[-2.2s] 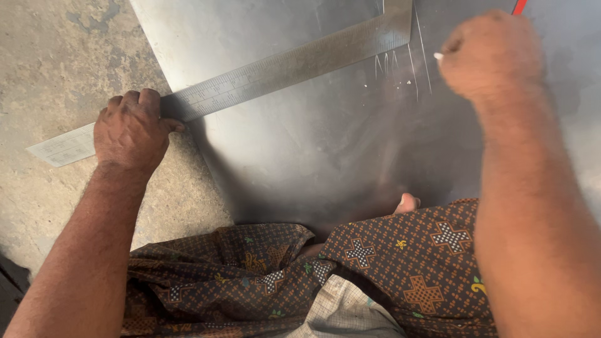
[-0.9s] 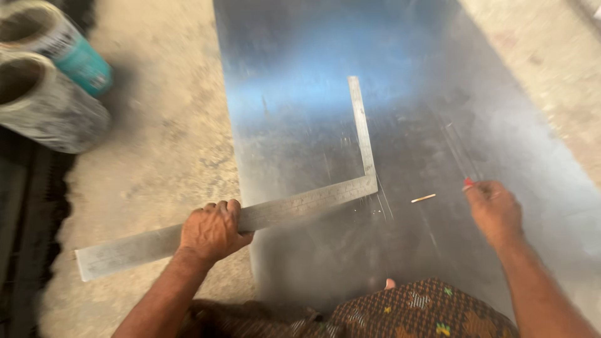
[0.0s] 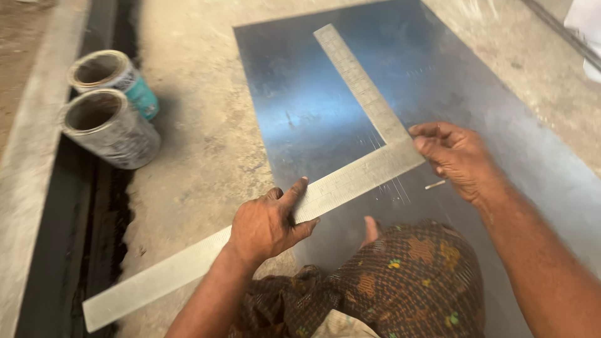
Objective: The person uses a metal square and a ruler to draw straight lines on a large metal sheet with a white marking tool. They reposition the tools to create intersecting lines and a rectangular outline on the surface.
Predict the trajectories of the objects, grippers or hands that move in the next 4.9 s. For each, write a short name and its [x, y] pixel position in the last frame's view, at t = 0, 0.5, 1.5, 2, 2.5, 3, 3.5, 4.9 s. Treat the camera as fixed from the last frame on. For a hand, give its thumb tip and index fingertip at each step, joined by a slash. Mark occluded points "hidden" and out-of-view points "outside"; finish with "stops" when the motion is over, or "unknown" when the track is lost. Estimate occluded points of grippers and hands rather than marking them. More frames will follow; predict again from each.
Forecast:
L-shaped metal square: [347, 183] [353, 212] [359, 206] [359, 205] [358, 208] stops
red scribing tool: [429, 204] [428, 241] [399, 217] [397, 216] [397, 218] [397, 220] stops
left hand: [317, 226]/[302, 180] [331, 233]/[329, 200] [330, 227]/[330, 199] [336, 226]/[335, 194] [337, 225]/[336, 199] stops
right hand: [419, 144]/[416, 138] [433, 245]/[431, 239] [400, 217]/[402, 217] [401, 215]/[402, 215] [399, 217]/[401, 217] [401, 219]/[402, 221] stops

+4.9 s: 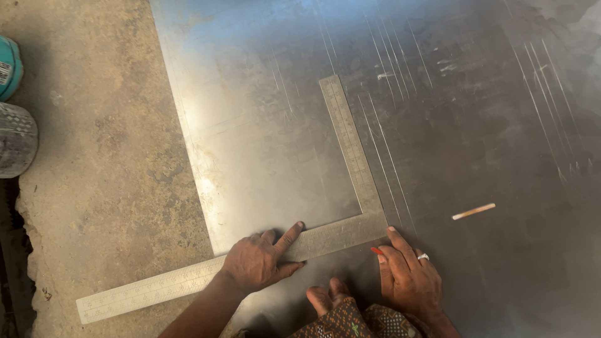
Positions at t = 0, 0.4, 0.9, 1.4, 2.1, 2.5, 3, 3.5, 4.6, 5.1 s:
red scribing tool: [378, 251] [378, 250] [379, 250] [398, 237] [372, 109] [357, 92] [368, 86] [373, 94] [385, 177] [382, 151]
right hand: [381, 256]/[383, 250] [382, 255]/[384, 249] [382, 254]/[383, 249] [399, 243]/[398, 233] [374, 119]/[375, 113] [361, 101]/[363, 95] [383, 87]/[380, 82] [375, 107]/[379, 90] [392, 196]/[387, 173] [387, 163]/[380, 145]

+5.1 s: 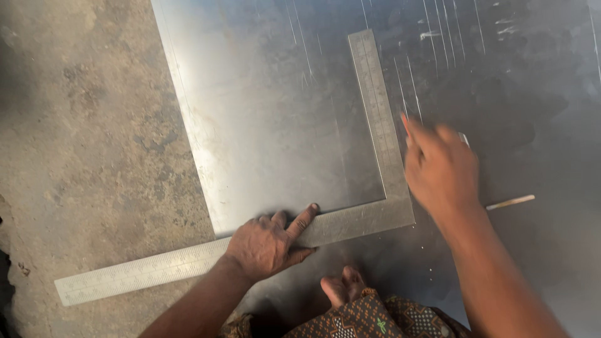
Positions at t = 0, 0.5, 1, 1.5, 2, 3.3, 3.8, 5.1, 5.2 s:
red scribing tool: [407, 124] [377, 47] [422, 206] [400, 241] [400, 240] [400, 97] [376, 61] [412, 243] [412, 244]
right hand: [412, 139]/[405, 118] [381, 62]/[379, 56] [428, 224]/[427, 206] [412, 243]/[412, 238] [410, 242]/[412, 237] [404, 109]/[405, 99] [378, 64]/[385, 72] [421, 245]/[423, 240] [419, 245]/[422, 240]

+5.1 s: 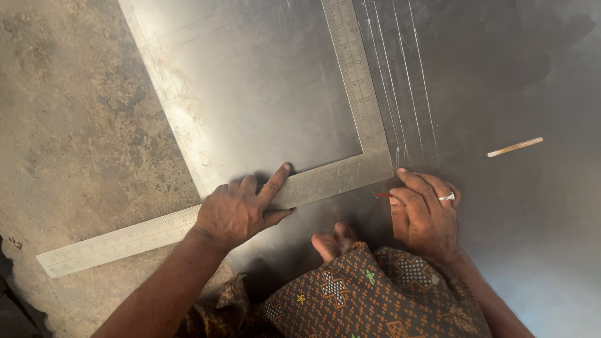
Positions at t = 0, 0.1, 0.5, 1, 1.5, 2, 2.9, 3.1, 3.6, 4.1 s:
red scribing tool: [384, 195] [385, 196] [381, 199] [381, 197] [381, 196] [380, 196] [395, 70] [369, 9] [389, 71] [408, 133]
right hand: [393, 196]/[395, 192] [391, 197]/[394, 192] [387, 199]/[391, 195] [386, 198]/[390, 193] [390, 198]/[391, 193] [389, 198]/[391, 193] [400, 87]/[401, 70] [380, 26]/[376, 17] [380, 22]/[381, 31] [416, 150]/[408, 121]

